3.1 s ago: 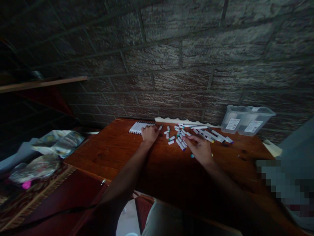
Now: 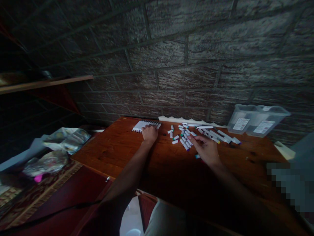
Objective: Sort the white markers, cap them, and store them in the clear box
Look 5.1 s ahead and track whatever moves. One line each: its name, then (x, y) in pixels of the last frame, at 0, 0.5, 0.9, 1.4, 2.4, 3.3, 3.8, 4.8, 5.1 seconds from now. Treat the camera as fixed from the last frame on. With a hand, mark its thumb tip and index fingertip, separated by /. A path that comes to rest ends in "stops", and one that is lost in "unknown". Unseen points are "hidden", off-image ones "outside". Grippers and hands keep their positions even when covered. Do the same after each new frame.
left hand: (157, 129)/(156, 129) (156, 129)/(156, 130) (157, 128)/(156, 129) (157, 129)/(156, 129) (155, 126)/(154, 126) (154, 127)/(155, 128) (154, 127)/(153, 129) (192, 137)/(189, 128) (184, 133)/(185, 125)
right hand: (190, 138)/(190, 140) (190, 138)/(190, 140) (190, 138)/(190, 140) (190, 137)/(190, 140) (191, 138)/(190, 141) (190, 139)/(190, 142) (190, 138)/(190, 141) (213, 130)/(211, 130) (210, 129)/(206, 125)

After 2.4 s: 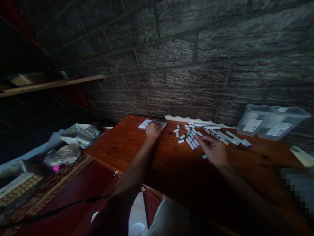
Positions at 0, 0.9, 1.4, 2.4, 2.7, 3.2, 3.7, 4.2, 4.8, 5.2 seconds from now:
white marker: hidden hidden hidden hidden (210, 127) (202, 123) (214, 133) (205, 136) (180, 120) (175, 131)
left hand: (161, 125)/(161, 125) (161, 126)/(161, 127) (160, 125)/(159, 127) (198, 136)/(195, 127) (190, 132)/(192, 124) (183, 125)/(186, 124) (199, 135)/(198, 131) (203, 140)/(203, 136) (179, 125)/(179, 123) (168, 129)/(173, 130)
right hand: (197, 137)/(196, 140) (197, 138)/(196, 141) (197, 138)/(197, 141) (221, 130)/(219, 130) (217, 129)/(213, 125) (208, 126)/(208, 124) (222, 126)/(222, 129) (212, 129)/(216, 134) (213, 130)/(212, 133) (214, 130)/(213, 134)

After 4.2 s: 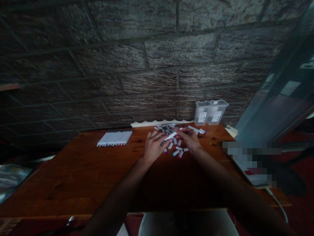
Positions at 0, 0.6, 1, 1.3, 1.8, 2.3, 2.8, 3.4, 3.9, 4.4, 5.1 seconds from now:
white marker: (171, 136) (146, 127) (144, 139) (143, 141) (145, 137) (134, 136) (132, 135) (133, 135) (130, 139) (132, 136) (132, 135)
left hand: (170, 141)/(170, 137) (146, 132)/(146, 130) (137, 139)/(142, 138) (140, 135)/(141, 134) (145, 138)/(145, 139) (133, 137)/(132, 138) (130, 137)/(131, 137) (131, 137)/(132, 137) (148, 136)/(148, 137) (132, 138)/(132, 137) (129, 138)/(131, 137)

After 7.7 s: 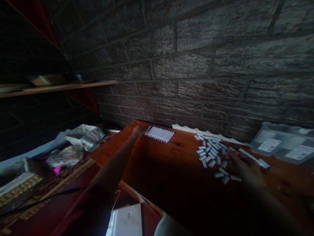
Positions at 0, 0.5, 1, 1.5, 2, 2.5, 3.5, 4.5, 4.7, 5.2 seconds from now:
white marker: hidden hidden hidden hidden hidden hidden hidden (228, 142) (225, 147) (225, 147)
left hand: (147, 130)/(146, 131) (148, 131)/(147, 130) (149, 129)/(147, 127) (149, 131)/(147, 130) (149, 131)/(147, 129) (148, 129)/(146, 127) (191, 143)/(192, 143) (194, 138)/(195, 138) (199, 139)/(199, 139) (214, 154)/(215, 150)
right hand: (228, 151)/(226, 154) (228, 151)/(226, 153) (228, 151)/(227, 155) (228, 150)/(227, 154) (228, 150)/(227, 154) (228, 150)/(228, 154) (217, 139)/(214, 139) (227, 148)/(226, 145) (227, 150)/(225, 147) (224, 149)/(224, 148)

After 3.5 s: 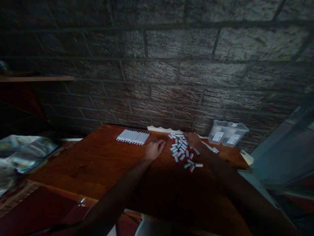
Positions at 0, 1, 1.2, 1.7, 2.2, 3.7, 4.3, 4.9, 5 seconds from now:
white marker: hidden (193, 138) (191, 143) (191, 143) (184, 143) (150, 139) (153, 140) (161, 144) (161, 144)
left hand: (165, 143)/(166, 143) (168, 138)/(168, 138) (171, 139)/(172, 139) (183, 150)/(184, 146) (178, 147)/(179, 144) (147, 140)/(146, 141) (150, 143)/(150, 142) (161, 144)/(157, 146) (161, 145)/(157, 147)
right hand: (186, 137)/(184, 137) (192, 144)/(192, 141) (192, 145)/(191, 143) (190, 144)/(191, 144) (188, 146)/(187, 144) (193, 144)/(193, 144) stops

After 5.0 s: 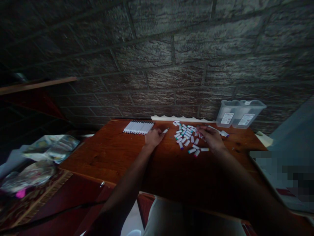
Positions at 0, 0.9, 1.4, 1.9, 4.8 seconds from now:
white marker: (164, 132) (163, 132) (157, 130) (161, 128) hidden
left hand: (164, 133)/(161, 135) (161, 133)/(163, 132) (156, 132)/(157, 132) (161, 132)/(162, 131) (168, 128)/(167, 128)

